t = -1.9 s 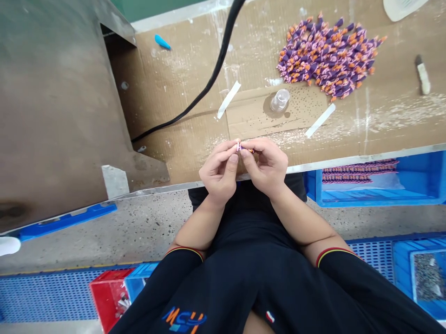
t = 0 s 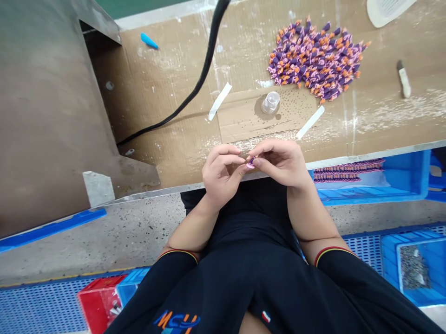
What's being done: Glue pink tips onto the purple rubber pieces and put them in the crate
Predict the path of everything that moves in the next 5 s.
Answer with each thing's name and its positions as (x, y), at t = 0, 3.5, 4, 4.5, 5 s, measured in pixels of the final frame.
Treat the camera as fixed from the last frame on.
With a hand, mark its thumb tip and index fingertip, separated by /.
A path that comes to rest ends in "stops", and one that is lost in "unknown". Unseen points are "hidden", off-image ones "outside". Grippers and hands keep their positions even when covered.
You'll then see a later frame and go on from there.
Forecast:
purple rubber piece: hidden hidden hidden (285, 55) (287, 70)
right hand: (250, 162)/(247, 161) (422, 96)/(401, 93) (270, 41)/(279, 39) (285, 46)/(281, 36) (285, 72)/(288, 69)

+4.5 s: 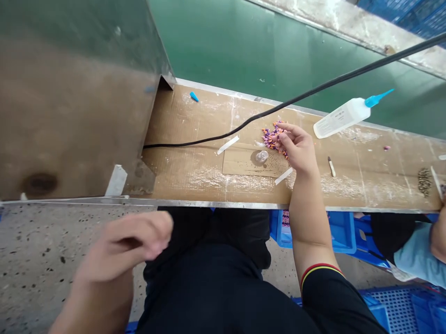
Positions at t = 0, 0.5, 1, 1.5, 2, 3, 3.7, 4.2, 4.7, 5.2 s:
purple rubber piece: (276, 136) (277, 144) (265, 155) (264, 154) (264, 161) (238, 181) (235, 178) (236, 179) stops
pink tip: hidden (244, 177) (243, 179) (242, 177) (236, 175) (230, 176) (231, 176) (233, 177) stops
right hand: (277, 133)/(275, 127) (275, 145)/(277, 143) (268, 155)/(264, 155) (268, 154)/(264, 156) (264, 163)/(266, 161) (238, 185)/(238, 184) (235, 181)/(235, 181) (235, 182)/(235, 184) (238, 181)/(237, 182) (238, 182)/(238, 183)

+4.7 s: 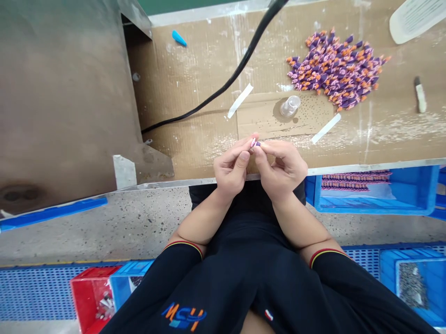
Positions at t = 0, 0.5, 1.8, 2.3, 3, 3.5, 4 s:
purple rubber piece: (257, 144) (257, 145) (282, 156) stops
pink tip: (253, 143) (253, 144) (280, 156) stops
left hand: (247, 154)/(253, 144) (247, 156)/(253, 143) (239, 177)/(246, 174) unknown
right hand: (257, 148)/(256, 150) (257, 149)/(257, 151) (283, 156)/(280, 165) (310, 150)/(310, 135) (278, 156)/(273, 156) (277, 157)/(271, 156) (277, 158)/(274, 153)

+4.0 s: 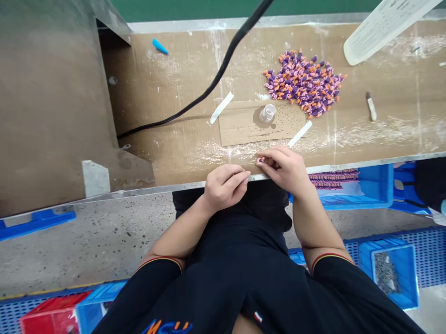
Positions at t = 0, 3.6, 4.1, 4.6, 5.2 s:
purple rubber piece: hidden hidden hidden (279, 99) (270, 109)
right hand: (259, 162)/(255, 157) (277, 70)/(270, 72) (273, 59)/(267, 62) (276, 96)/(275, 95) (274, 107)/(271, 111)

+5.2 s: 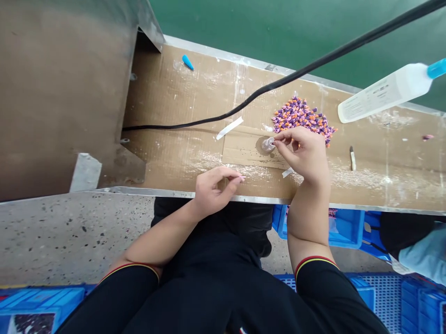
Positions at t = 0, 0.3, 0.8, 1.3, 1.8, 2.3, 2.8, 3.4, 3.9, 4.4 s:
purple rubber piece: (273, 142) (272, 142) (280, 130) (241, 166) (231, 165) (223, 166) (219, 165) (221, 166) (223, 168) (224, 168)
pink tip: (242, 178) (236, 169) (229, 166) (223, 163) (216, 159) (218, 161) (216, 163) (219, 164) (220, 167) (222, 167)
left hand: (239, 178)/(240, 179) (234, 170)/(234, 173) (233, 167)/(232, 162) (222, 164)/(223, 161) (215, 162)/(218, 158) (216, 165)/(217, 160) (214, 167)/(215, 164) (217, 170)/(218, 167) (218, 175)/(221, 171) (220, 176)/(223, 170)
right hand: (277, 142)/(274, 143) (278, 142)/(275, 143) (282, 133)/(279, 133) (245, 168)/(240, 158) (230, 170)/(226, 161) (224, 169)/(219, 165) (222, 169)/(217, 165) (224, 169)/(219, 168) (225, 172)/(221, 171) (227, 173)/(222, 170)

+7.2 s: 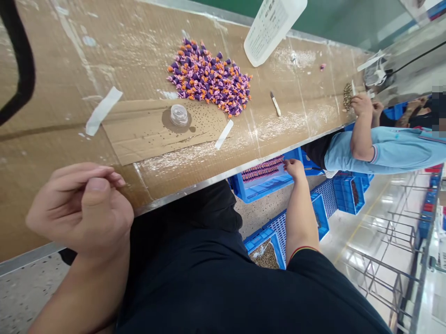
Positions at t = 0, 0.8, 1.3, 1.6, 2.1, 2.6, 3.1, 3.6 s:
left hand: (105, 190)/(101, 174) (145, 231)/(134, 236) (149, 241)/(129, 251) (143, 245)/(132, 256) (148, 240)/(143, 243) (139, 239)/(144, 238) (144, 235)/(136, 241) (147, 229)/(143, 226)
right hand: (277, 157)/(279, 164) (157, 225)/(158, 202) (148, 232)/(158, 219) (144, 239)/(168, 225) (150, 234)/(173, 217) (145, 232)/(177, 218) (151, 226)/(170, 216) (140, 229)/(178, 223)

